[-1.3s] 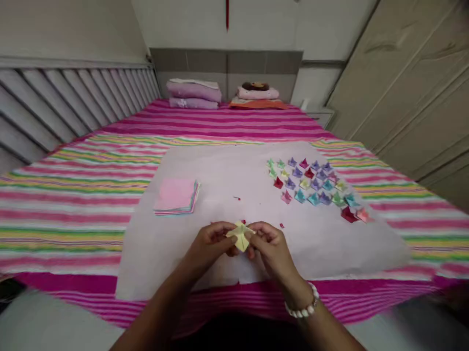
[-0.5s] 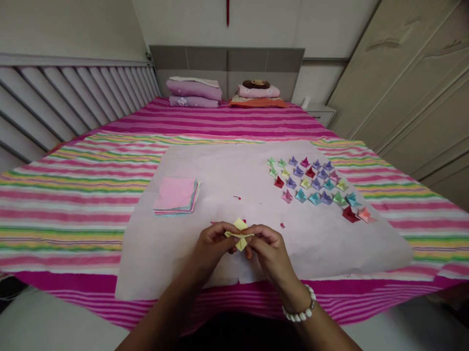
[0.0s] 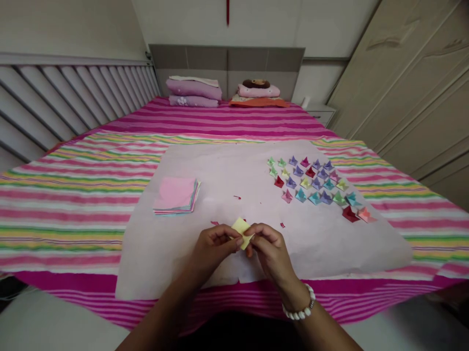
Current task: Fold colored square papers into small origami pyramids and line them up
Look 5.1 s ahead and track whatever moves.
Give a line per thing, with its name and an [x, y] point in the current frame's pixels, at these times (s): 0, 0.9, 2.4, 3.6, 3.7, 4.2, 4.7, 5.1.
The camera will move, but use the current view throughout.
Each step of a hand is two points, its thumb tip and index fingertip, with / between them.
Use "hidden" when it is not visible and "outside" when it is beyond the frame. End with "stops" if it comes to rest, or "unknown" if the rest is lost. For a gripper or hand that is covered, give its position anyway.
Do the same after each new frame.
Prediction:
pale yellow origami paper: [242, 232] [239, 231] [244, 233] [245, 241] [245, 239] [240, 238] [236, 237] [234, 238]
left hand: [244, 240]/[240, 242] [245, 235]/[243, 236] [227, 222]/[232, 231] [242, 239]/[236, 240] [241, 239]/[235, 237] [241, 239]/[236, 229] [233, 226]/[233, 236] [230, 223]/[234, 235]
right hand: [250, 235]/[247, 235] [242, 234]/[247, 239] [243, 235]/[244, 233] [249, 241]/[244, 234] [251, 238]/[243, 226] [241, 236]/[243, 237] stops

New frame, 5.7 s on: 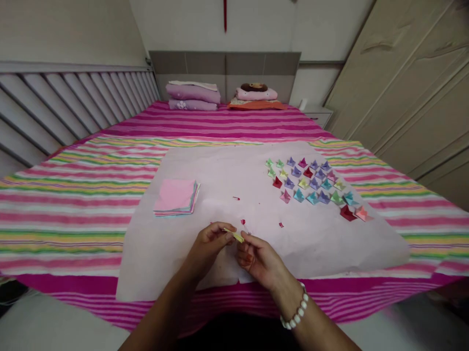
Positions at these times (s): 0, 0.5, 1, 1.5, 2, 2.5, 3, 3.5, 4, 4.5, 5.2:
left hand: [234, 234]/[233, 231] [235, 231]/[231, 238] [226, 225]/[232, 223] [234, 235]/[237, 226] [231, 237]/[235, 229] [228, 240]/[232, 231] [229, 239]/[233, 233] [233, 240]/[235, 229] [237, 247]/[243, 242] [241, 243]/[240, 241] [244, 232]/[244, 236]
right hand: [240, 231]/[243, 241] [232, 239]/[234, 247] [242, 232]/[244, 250] [240, 233]/[243, 250] [238, 235]/[239, 252] [235, 237]/[236, 256] [239, 232]/[241, 251] [236, 240]/[230, 240] [242, 232]/[243, 221] [243, 236]/[243, 237] [239, 237]/[248, 231]

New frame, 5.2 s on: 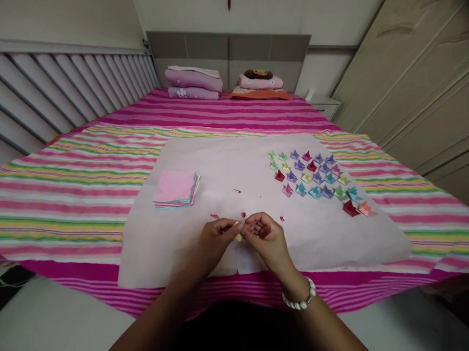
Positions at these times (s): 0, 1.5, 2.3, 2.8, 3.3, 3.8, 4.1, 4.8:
pale yellow origami paper: [239, 232] [240, 222] [239, 225] [238, 228] [239, 230] [238, 230] [239, 228] [242, 226]
left hand: [244, 225]/[244, 229] [236, 221]/[233, 236] [240, 229]/[239, 222] [241, 229]/[237, 228] [241, 232]/[238, 230] [235, 231]/[237, 230] [243, 234]/[236, 234] [239, 228]/[238, 232]
right hand: [239, 230]/[248, 224] [237, 230]/[237, 233] [242, 228]/[246, 224] [242, 229]/[244, 224] [239, 230]/[244, 229] [243, 234]/[245, 233] stops

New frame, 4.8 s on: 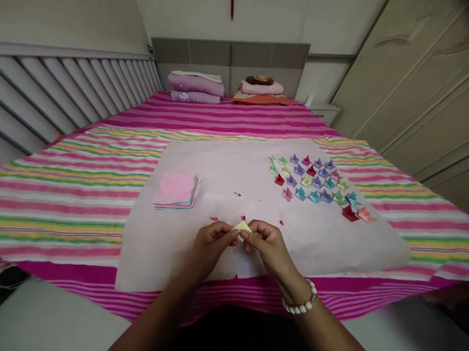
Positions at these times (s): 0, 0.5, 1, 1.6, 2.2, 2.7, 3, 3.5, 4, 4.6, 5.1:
pale yellow origami paper: [242, 229] [241, 227] [240, 227] [242, 225] [231, 231] [231, 227] [235, 232] [236, 240] [238, 236] stops
left hand: [240, 232]/[238, 235] [240, 233]/[240, 228] [243, 234]/[245, 219] [232, 229]/[232, 212] [232, 231]/[233, 230] [235, 233]/[232, 233] [241, 235]/[240, 234] [232, 238]/[233, 237] [240, 241]/[234, 243] [238, 242]/[240, 236] [238, 235]/[237, 234]
right hand: [241, 232]/[245, 237] [241, 228]/[242, 231] [242, 231]/[251, 220] [245, 227]/[249, 219] [237, 229]/[236, 235] [235, 233]/[236, 232] [238, 233]/[240, 231] [240, 239]/[240, 238] [244, 238]/[243, 239] [240, 237]/[240, 236] [238, 233]/[240, 235]

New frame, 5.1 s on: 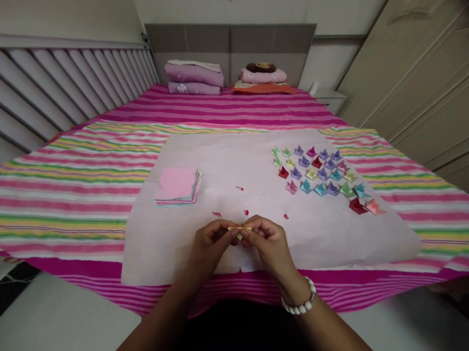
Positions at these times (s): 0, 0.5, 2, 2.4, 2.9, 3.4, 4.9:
pale yellow origami paper: [240, 232] [240, 231] [239, 209] [236, 203] [237, 207] stops
left hand: [242, 231]/[241, 229] [238, 224]/[239, 232] [234, 210]/[238, 210] [234, 206]/[237, 209] [234, 209]/[237, 210] stops
right hand: [241, 229]/[244, 231] [242, 225]/[245, 228] [245, 212]/[244, 203] [239, 207]/[237, 209] stops

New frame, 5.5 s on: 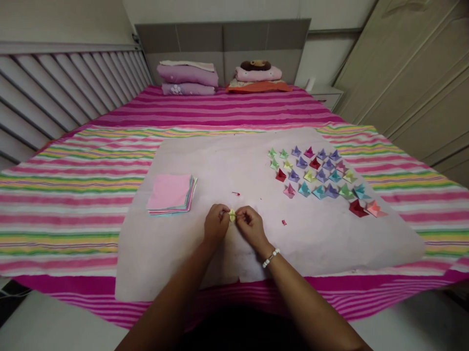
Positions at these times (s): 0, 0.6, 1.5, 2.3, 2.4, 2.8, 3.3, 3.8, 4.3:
pale yellow origami paper: [232, 215] [233, 214] [234, 215] [228, 215] [228, 215] [228, 211] [229, 214] [231, 214] [312, 208]
left hand: [224, 215]/[229, 213] [228, 216]/[229, 215] [231, 215]/[234, 215] [225, 217]/[231, 214] [225, 216]/[230, 216] [225, 215]/[229, 218] [227, 214]/[231, 213] [227, 215]/[231, 218] [232, 227]/[235, 221]
right hand: [238, 217]/[237, 216] [242, 218]/[238, 216] [241, 217]/[237, 216] [233, 215]/[230, 218] [234, 215]/[230, 218] [232, 214]/[228, 219] [234, 216]/[228, 218] [238, 220]/[233, 224] [322, 218]/[314, 217]

